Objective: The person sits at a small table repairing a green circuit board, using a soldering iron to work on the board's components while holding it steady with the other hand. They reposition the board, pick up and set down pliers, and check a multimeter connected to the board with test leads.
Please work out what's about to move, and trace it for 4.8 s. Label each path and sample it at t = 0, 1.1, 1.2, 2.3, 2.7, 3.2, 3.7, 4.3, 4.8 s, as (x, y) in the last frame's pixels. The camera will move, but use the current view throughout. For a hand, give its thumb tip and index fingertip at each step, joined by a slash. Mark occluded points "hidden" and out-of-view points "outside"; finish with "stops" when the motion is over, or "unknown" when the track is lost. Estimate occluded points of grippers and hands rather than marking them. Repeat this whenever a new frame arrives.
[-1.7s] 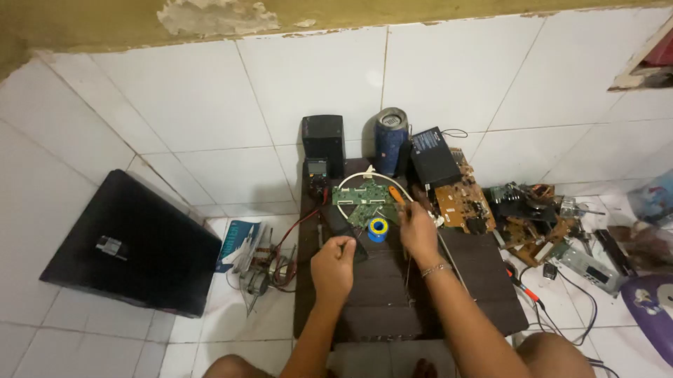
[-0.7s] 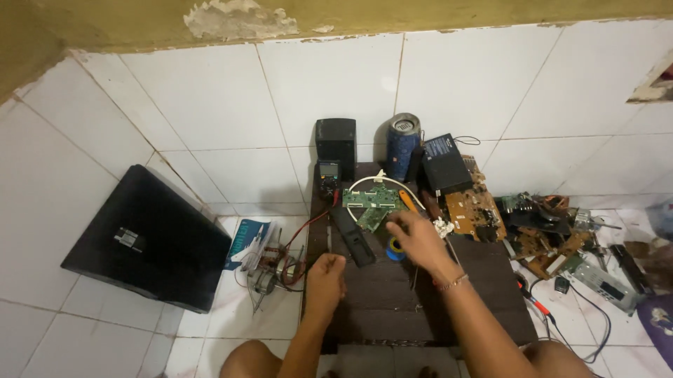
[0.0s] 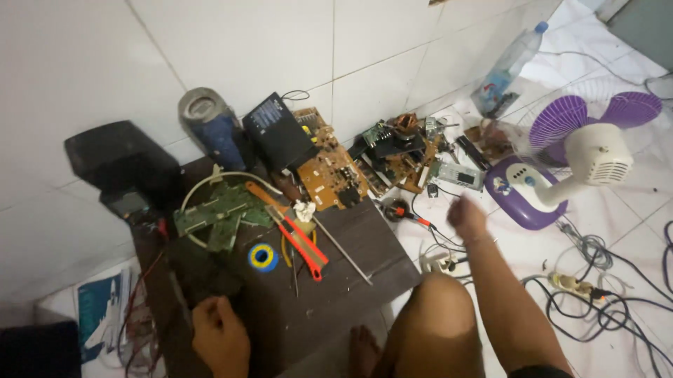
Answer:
blue and yellow solder spool: (263, 257) (263, 257) (263, 257) (246, 239) (242, 238) (248, 233) (244, 232) (250, 236) (250, 236)
orange soldering iron: (411, 216) hidden hidden (275, 230) (226, 232) (230, 232) (233, 232) (304, 233) (304, 237)
left hand: (220, 302)/(217, 303) (242, 293)/(240, 287) (239, 292)/(240, 286) (232, 252)/(227, 249) (271, 263)/(262, 261) (272, 255)/(263, 252) (240, 250)/(239, 250) (230, 278)/(233, 274) (225, 290)/(232, 287)

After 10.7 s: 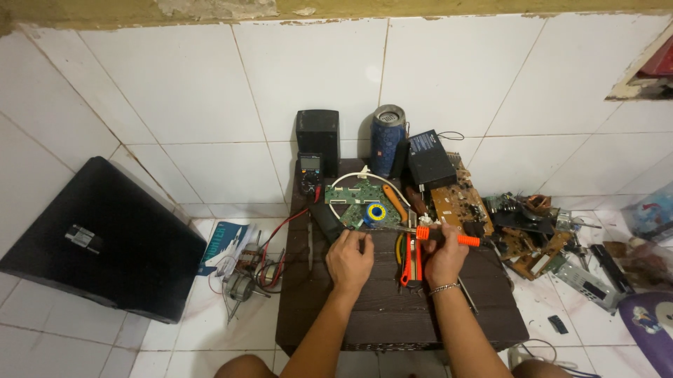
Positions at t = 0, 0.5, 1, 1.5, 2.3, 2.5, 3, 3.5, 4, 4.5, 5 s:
orange soldering iron: (434, 234) (435, 235) (435, 235) (435, 235) (435, 235) (435, 235) (435, 234) (435, 234) (436, 234) (549, 241) (536, 224)
left hand: (368, 236)/(364, 241) (368, 236)/(364, 240) (368, 236)/(365, 240) (368, 236)/(365, 240) (368, 236)/(365, 240) (368, 236)/(365, 240) (368, 235)/(364, 240) (368, 235)/(364, 240) (367, 236)/(364, 239) (361, 234)/(358, 238) (334, 205)/(336, 198)
right hand: (444, 225)/(432, 228) (444, 226)/(432, 228) (444, 226)/(432, 229) (444, 227)/(432, 229) (444, 226)/(433, 229) (445, 225)/(433, 229) (445, 226)/(434, 229) (445, 225)/(434, 229) (446, 225)/(435, 228) (565, 235)/(554, 242) (533, 223)/(536, 212)

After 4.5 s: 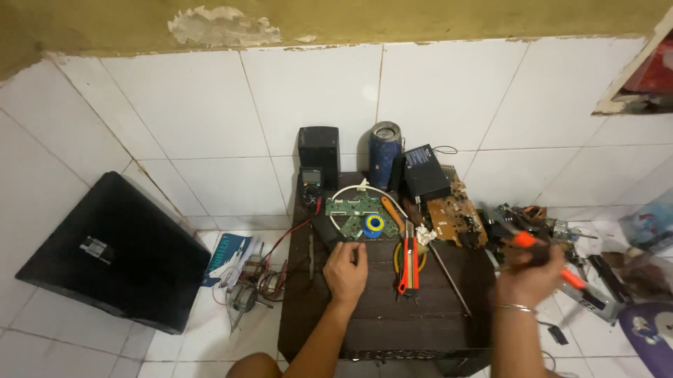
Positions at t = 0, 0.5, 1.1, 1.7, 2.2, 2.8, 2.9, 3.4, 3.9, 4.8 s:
orange soldering iron: (538, 251) (525, 235) (502, 233) (495, 236) (472, 235) (415, 239) (418, 237) (422, 233) (420, 237) (416, 228)
green circuit board with white connectors: (352, 206) (356, 205) (355, 204) (370, 231) (383, 243) (379, 238) (379, 237) (379, 231) stops
left hand: (361, 245)/(358, 249) (335, 218)/(337, 211) (328, 211)/(333, 210) (352, 232)/(352, 232) (357, 254)/(356, 255) (367, 249)/(360, 244) (372, 250)/(362, 243) (367, 238)/(357, 240) (345, 235)/(340, 235) (350, 238)/(346, 240)
right hand: (553, 245)/(544, 252) (522, 233)/(525, 224) (493, 232)/(500, 220) (489, 231)/(492, 223) (457, 239)/(463, 226) (406, 271)/(406, 227) (407, 270)/(410, 223) (411, 257)/(414, 223) (412, 243)/(410, 230) (414, 221)/(414, 221)

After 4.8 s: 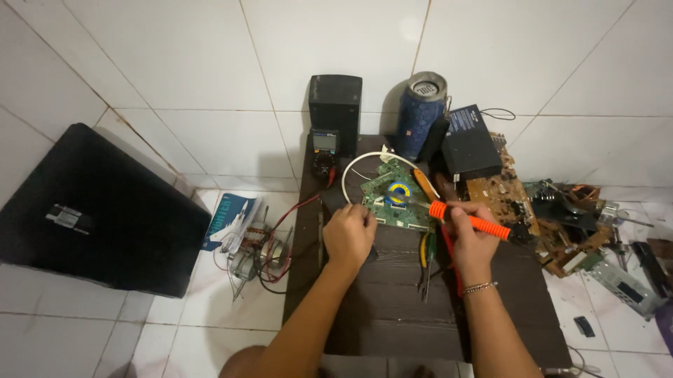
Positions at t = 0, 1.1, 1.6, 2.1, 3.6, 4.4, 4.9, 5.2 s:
orange soldering iron: (454, 215) (434, 219) stops
right hand: (453, 206)/(452, 205) (428, 209)/(426, 204) (426, 209)/(424, 205) (425, 211)/(423, 207) (426, 212)/(423, 208) (427, 210)/(424, 208) stops

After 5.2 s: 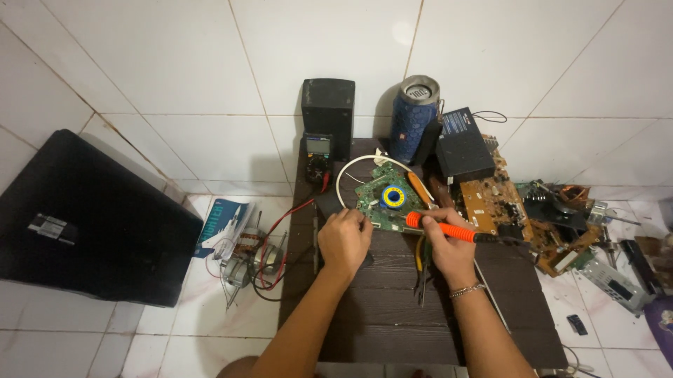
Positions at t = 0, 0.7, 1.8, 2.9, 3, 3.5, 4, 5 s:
orange soldering iron: (431, 224) (429, 224) (440, 225) (384, 191) (388, 193) (404, 181) (423, 264) (409, 264)
green circuit board with white connectors: (393, 217) (393, 217) (393, 217) (373, 216) (376, 216) (381, 221) (385, 216) (387, 217)
left hand: (364, 222)/(361, 224) (365, 222)/(361, 224) (370, 226)/(358, 206) (371, 234)/(361, 208) (373, 235)/(360, 210) (373, 241)/(350, 212) (363, 237)/(357, 235) (358, 236)/(359, 235)
right hand: (427, 215)/(424, 213) (422, 216)/(419, 213) (439, 215)/(436, 213) (379, 212)/(371, 182) (381, 214)/(376, 184) (394, 200)/(388, 174) (421, 262)/(420, 247) (407, 259)/(405, 248)

